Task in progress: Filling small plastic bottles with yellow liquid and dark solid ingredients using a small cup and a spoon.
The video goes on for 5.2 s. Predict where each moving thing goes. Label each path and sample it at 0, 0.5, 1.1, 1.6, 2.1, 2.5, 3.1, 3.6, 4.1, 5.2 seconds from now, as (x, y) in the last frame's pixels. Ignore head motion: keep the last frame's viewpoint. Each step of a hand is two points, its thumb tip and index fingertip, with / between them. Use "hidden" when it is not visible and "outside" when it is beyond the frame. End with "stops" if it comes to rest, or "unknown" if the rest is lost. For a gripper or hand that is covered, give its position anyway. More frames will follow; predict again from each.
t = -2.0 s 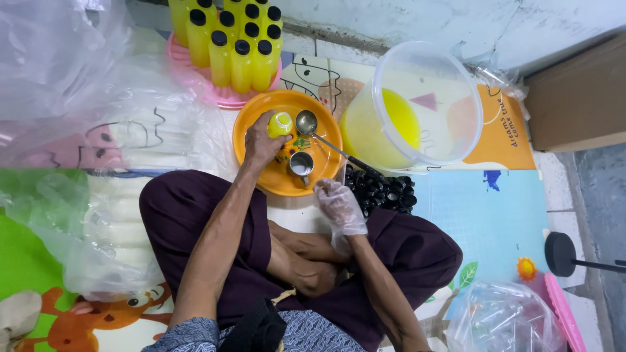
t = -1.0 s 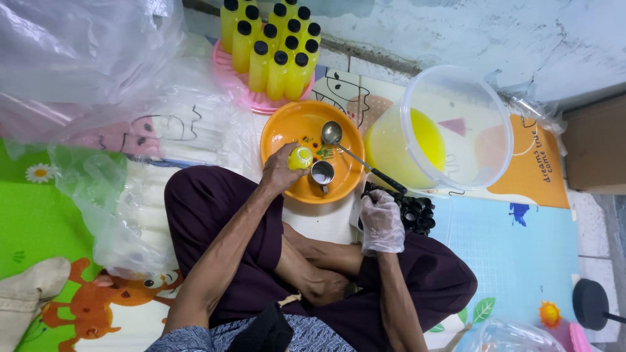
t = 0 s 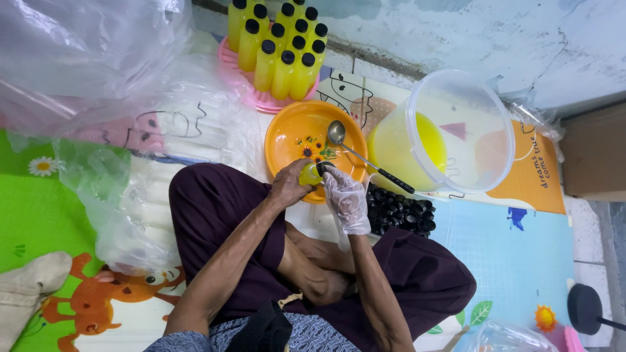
small plastic bottle of yellow liquid: (310, 175) (309, 175) (309, 175) (309, 176) (310, 176) (309, 177) (311, 178) (310, 174) (245, 70) (236, 51)
black bottle cap: (322, 168) (318, 169) (320, 167) (318, 171) (319, 171) (318, 171) (320, 171) (318, 168) (247, 56) (243, 32)
left hand: (309, 187)/(313, 162) (312, 187)/(314, 162) (312, 187)/(314, 162) (312, 187)/(314, 162) (313, 187)/(317, 161) (318, 190)/(318, 162) (316, 188)/(320, 162) (313, 185)/(314, 160) (257, 84)/(238, 56) (235, 66)/(223, 39)
right hand: (325, 175)/(325, 167) (317, 170)/(319, 164) (315, 170)/(318, 162) (311, 170)/(320, 163) (311, 176)/(322, 167) (316, 179)/(320, 173) (317, 178)/(322, 173) (319, 176)/(321, 165) (335, 164)/(338, 152) (342, 178)/(344, 171)

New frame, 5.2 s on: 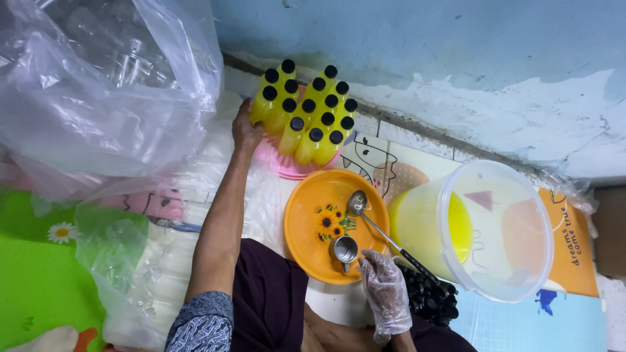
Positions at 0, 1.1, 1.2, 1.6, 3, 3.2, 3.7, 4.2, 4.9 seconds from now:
small plastic bottle of yellow liquid: (261, 108) (274, 100) (274, 100) (277, 110) stops
black bottle cap: (270, 93) (282, 86) (281, 86) (284, 96) stops
left hand: (259, 125)/(249, 98) (265, 115)/(268, 101) (265, 118)/(267, 101) (252, 120)/(252, 101) (235, 224)/(234, 201) (225, 229)/(215, 199) (311, 228)/(325, 202) (316, 225)/(329, 211) (335, 233)/(345, 208)
right hand: (361, 261)/(363, 252) (361, 260)/(361, 255) (361, 261)/(361, 255) (358, 263)/(358, 257) (350, 275)/(352, 270) (363, 270)/(366, 265) (386, 269)/(392, 262) (418, 263)/(412, 260) (416, 249)/(416, 258)

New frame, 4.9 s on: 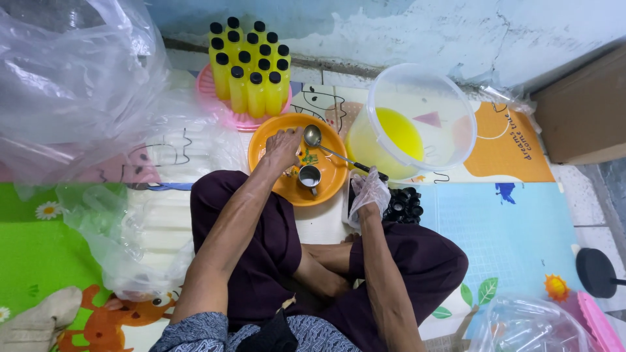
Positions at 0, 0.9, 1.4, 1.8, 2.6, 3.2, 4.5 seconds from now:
metal ladle with black handle: (345, 158) (367, 137) (437, 126) (416, 129) (418, 122) (414, 144) (422, 113)
left hand: (297, 164)/(299, 139) (301, 153)/(296, 126) (305, 160)/(298, 137) (305, 160)/(300, 138) stops
right hand: (374, 165)/(380, 179) (402, 152)/(404, 153) (469, 134)/(471, 136) (418, 136)/(417, 133) (434, 125)/(433, 125) stops

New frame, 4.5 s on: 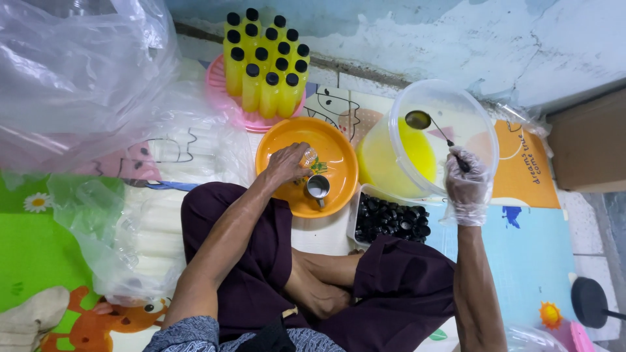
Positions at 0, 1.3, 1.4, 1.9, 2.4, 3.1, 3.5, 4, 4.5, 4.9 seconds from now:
clear small plastic bottle: (306, 157) (305, 159) (306, 160) (305, 159) (305, 159) (305, 157) (306, 155) (304, 155) (299, 145) (307, 149)
metal ladle with black handle: (445, 138) (421, 162) (423, 165) (421, 166) (427, 168) (368, 173) (354, 174) (366, 174) stops
small metal cup with handle: (318, 187) (318, 187) (318, 187) (318, 187) (318, 187) (318, 187) (318, 187) (319, 186) (329, 179) (432, 126)
left hand: (312, 174)/(308, 149) (310, 174)/(308, 151) (310, 175)/(307, 151) (310, 175)/(307, 151) (309, 175)/(307, 151) (309, 173)/(307, 149) (309, 172)/(308, 148) (312, 171)/(309, 145) (311, 159)/(302, 130) (314, 163)/(310, 134)
right hand: (451, 153)/(452, 148) (445, 182)/(444, 182) (449, 182)/(448, 183) (447, 185)/(443, 186) (445, 190)/(445, 189) (399, 194)/(400, 192) (384, 189)/(379, 192) (316, 200)/(324, 202) (333, 192)/(331, 197) (433, 144)/(429, 147)

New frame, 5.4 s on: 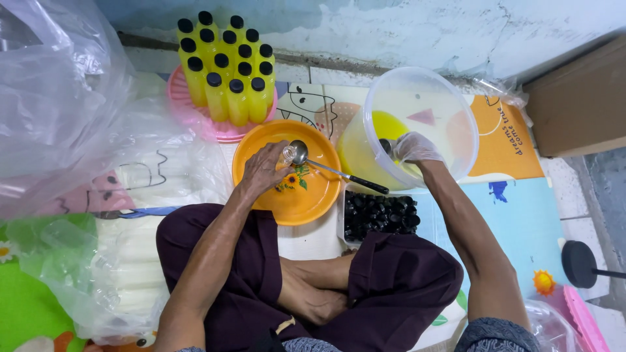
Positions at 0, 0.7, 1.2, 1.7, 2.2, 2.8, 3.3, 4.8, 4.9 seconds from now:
small metal cup with handle: (384, 149) (369, 153) (398, 109) (340, 128) (306, 142) stops
right hand: (395, 148)/(394, 151) (385, 158)/(383, 157) (408, 124)/(408, 128) (354, 144)/(352, 148) (323, 153)/(317, 154) (323, 151)/(319, 153) (325, 150)/(322, 153) (322, 155)/(323, 162) (322, 155)/(323, 163)

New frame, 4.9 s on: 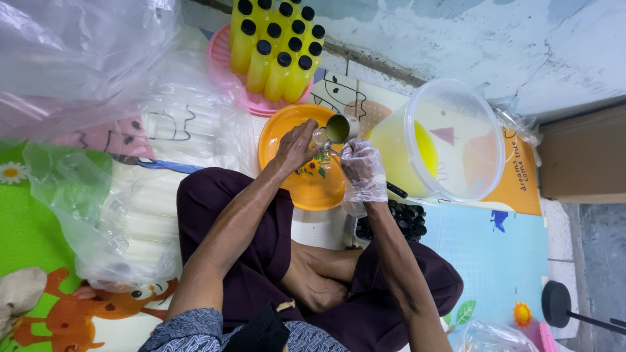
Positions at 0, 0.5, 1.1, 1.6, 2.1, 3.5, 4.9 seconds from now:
small metal cup with handle: (341, 128) (342, 128) (344, 128) (344, 128) (345, 127) (444, 110) (396, 142)
right hand: (351, 147)/(350, 154) (349, 145)/(349, 154) (349, 146)/(350, 157) (348, 145)/(349, 155) (348, 146)/(351, 155) (434, 139)/(428, 137) (412, 145)/(410, 145)

